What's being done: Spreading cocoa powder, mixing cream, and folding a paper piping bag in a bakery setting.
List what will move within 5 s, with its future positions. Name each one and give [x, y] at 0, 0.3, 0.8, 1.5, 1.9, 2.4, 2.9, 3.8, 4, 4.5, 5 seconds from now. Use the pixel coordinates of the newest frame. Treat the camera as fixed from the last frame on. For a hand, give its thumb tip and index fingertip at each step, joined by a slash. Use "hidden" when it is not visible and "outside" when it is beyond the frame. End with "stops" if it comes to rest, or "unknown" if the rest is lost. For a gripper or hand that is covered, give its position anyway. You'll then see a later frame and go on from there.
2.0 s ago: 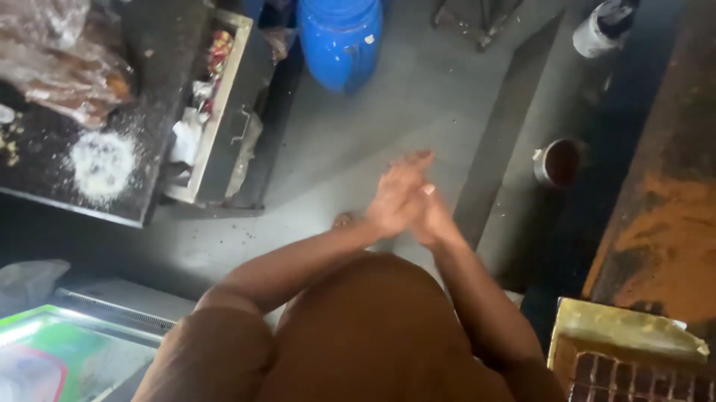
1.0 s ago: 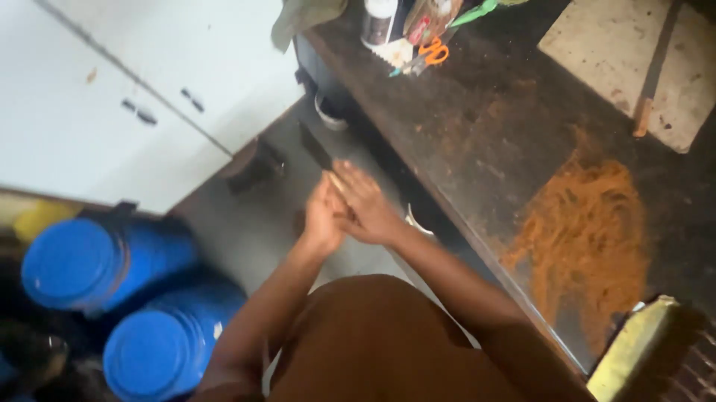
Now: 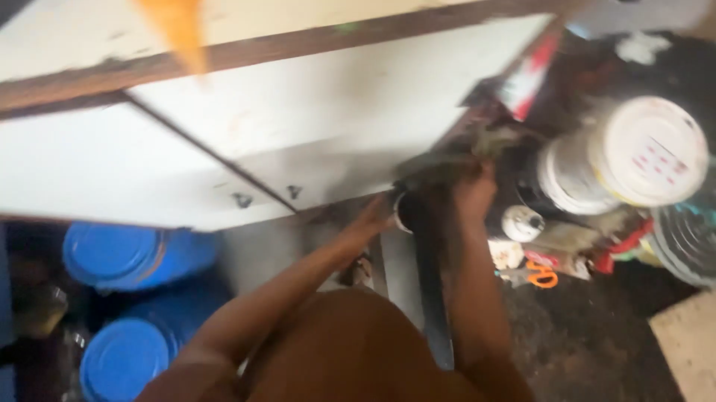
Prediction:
olive green cloth: [459, 162] [411, 202] [416, 265] [473, 324] outside [523, 351] [547, 348] [520, 341] stops
left hand: [392, 217]/[381, 194] [403, 190]/[423, 195] [405, 244]/[428, 241] [492, 336]/[498, 340] outside outside [675, 334]/[683, 335] outside outside outside outside
right hand: [469, 161]/[476, 153] [425, 193]/[444, 167] [369, 257]/[425, 245] [452, 384]/[472, 372] outside outside [542, 386]/[551, 389] outside outside outside outside

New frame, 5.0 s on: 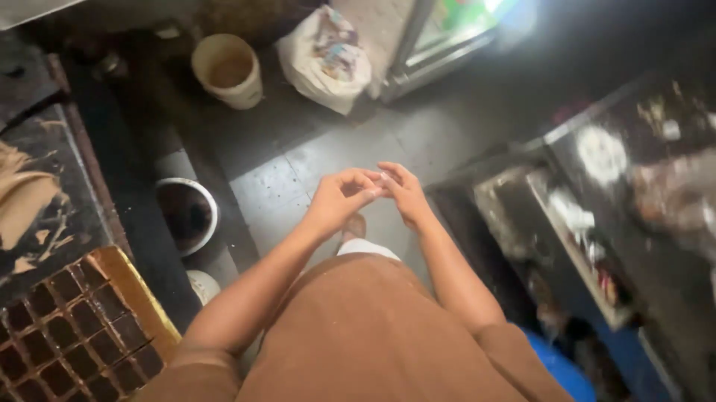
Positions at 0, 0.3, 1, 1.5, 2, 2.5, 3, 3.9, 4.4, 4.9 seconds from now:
left hand: [374, 193]/[373, 195] [315, 119]/[319, 120] [97, 27]/[101, 30] [26, 148]/[30, 153] [221, 298]/[227, 330] outside outside outside outside outside
right hand: [383, 181]/[379, 170] [327, 122]/[319, 113] [127, 50]/[120, 53] [26, 146]/[20, 161] [223, 295]/[229, 300] outside outside outside outside outside

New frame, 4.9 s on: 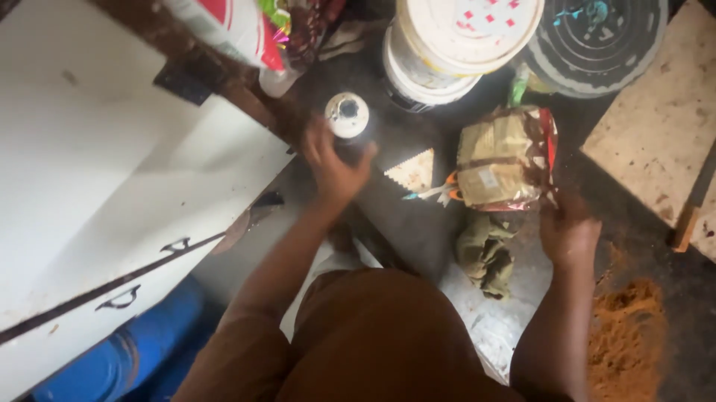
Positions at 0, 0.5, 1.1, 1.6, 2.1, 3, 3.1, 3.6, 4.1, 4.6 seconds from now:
brown and red cocoa packet: [506, 159] [503, 157] [514, 157] [501, 154] [472, 112] hidden hidden hidden hidden hidden
stacked white lidded tubs: [459, 42] [443, 30] [433, 38] [418, 18] [434, 8] hidden hidden hidden hidden hidden
left hand: [377, 153]/[340, 124] [418, 93]/[405, 89] [397, 117]/[382, 104] [400, 102]/[387, 91] [423, 164]/[421, 154] outside outside outside outside outside
right hand: [545, 202]/[549, 186] [545, 197]/[581, 177] [570, 182]/[612, 163] [551, 167]/[550, 163] [482, 114]/[488, 112] outside outside outside outside outside

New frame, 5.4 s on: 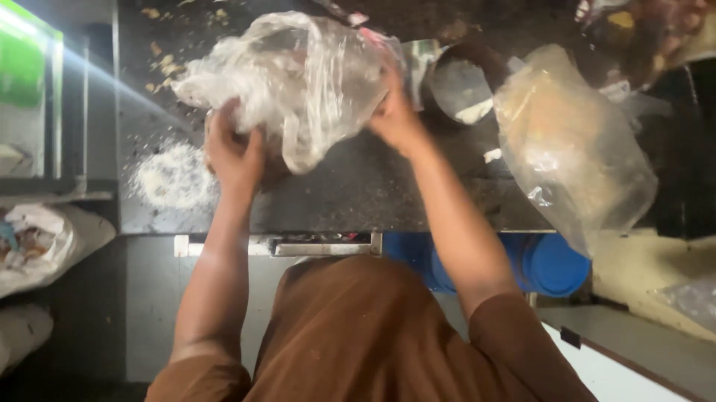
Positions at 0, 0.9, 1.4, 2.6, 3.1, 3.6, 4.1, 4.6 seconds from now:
plastic bag of brown cake: [274, 151] [444, 175] [569, 326] [527, 249] [584, 285] stops
crumpled clear plastic bag: [296, 87] [584, 219] outside hidden hidden hidden hidden hidden
plastic bag of yellow cake: [571, 145] [571, 145] [571, 145] [571, 145] [618, 218] outside [585, 381] outside
left hand: [258, 130]/[237, 97] [550, 261]/[595, 228] [554, 333]/[577, 265] [454, 285]/[430, 254] [431, 289]/[427, 251] [637, 377]/[701, 314] outside outside
right hand: [356, 114]/[387, 56] [558, 244]/[544, 222] [651, 358]/[655, 331] [491, 275]/[494, 268] unknown

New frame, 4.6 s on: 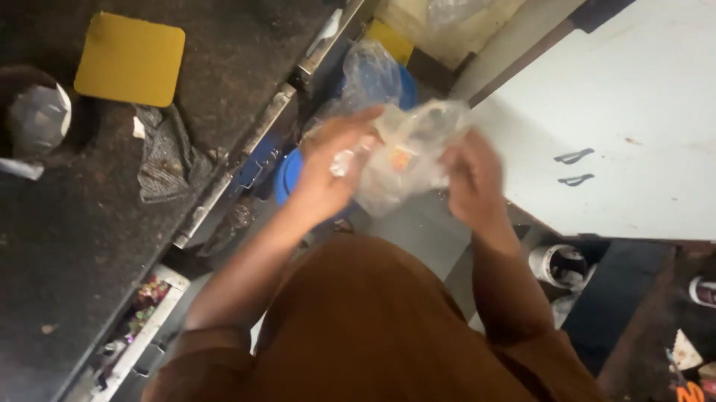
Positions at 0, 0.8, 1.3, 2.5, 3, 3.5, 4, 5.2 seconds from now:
plastic bag of yellow cake: [403, 154] outside hidden outside hidden hidden hidden hidden
left hand: [371, 145]/[382, 129] [414, 104]/[394, 45] [385, 51]/[345, 15] [439, 195]/[440, 145] [538, 344]/[557, 334] outside outside outside
right hand: [450, 154]/[443, 149] outside unknown

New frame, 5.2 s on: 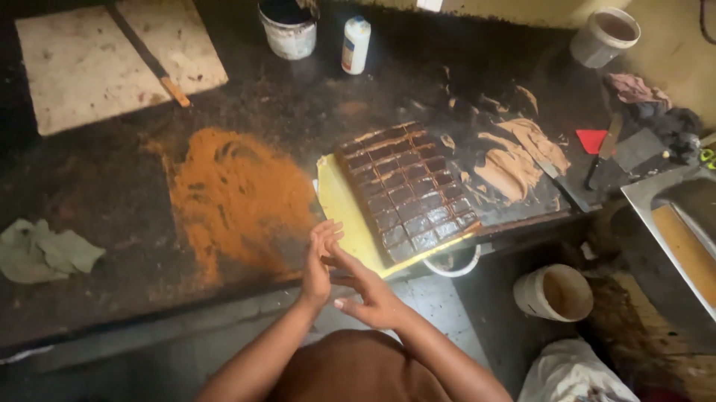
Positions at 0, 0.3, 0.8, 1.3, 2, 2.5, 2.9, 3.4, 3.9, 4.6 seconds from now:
left hand: [309, 235]/[331, 221] [305, 219]/[326, 206] [265, 221]/[282, 205] [287, 217]/[298, 206] [276, 227]/[281, 216] [134, 308]/[135, 276] outside outside outside outside
right hand: [336, 303]/[334, 245] [323, 283]/[324, 227] [290, 276]/[280, 225] [318, 262]/[300, 218] [308, 261]/[286, 229] [168, 314]/[133, 293] outside outside outside outside

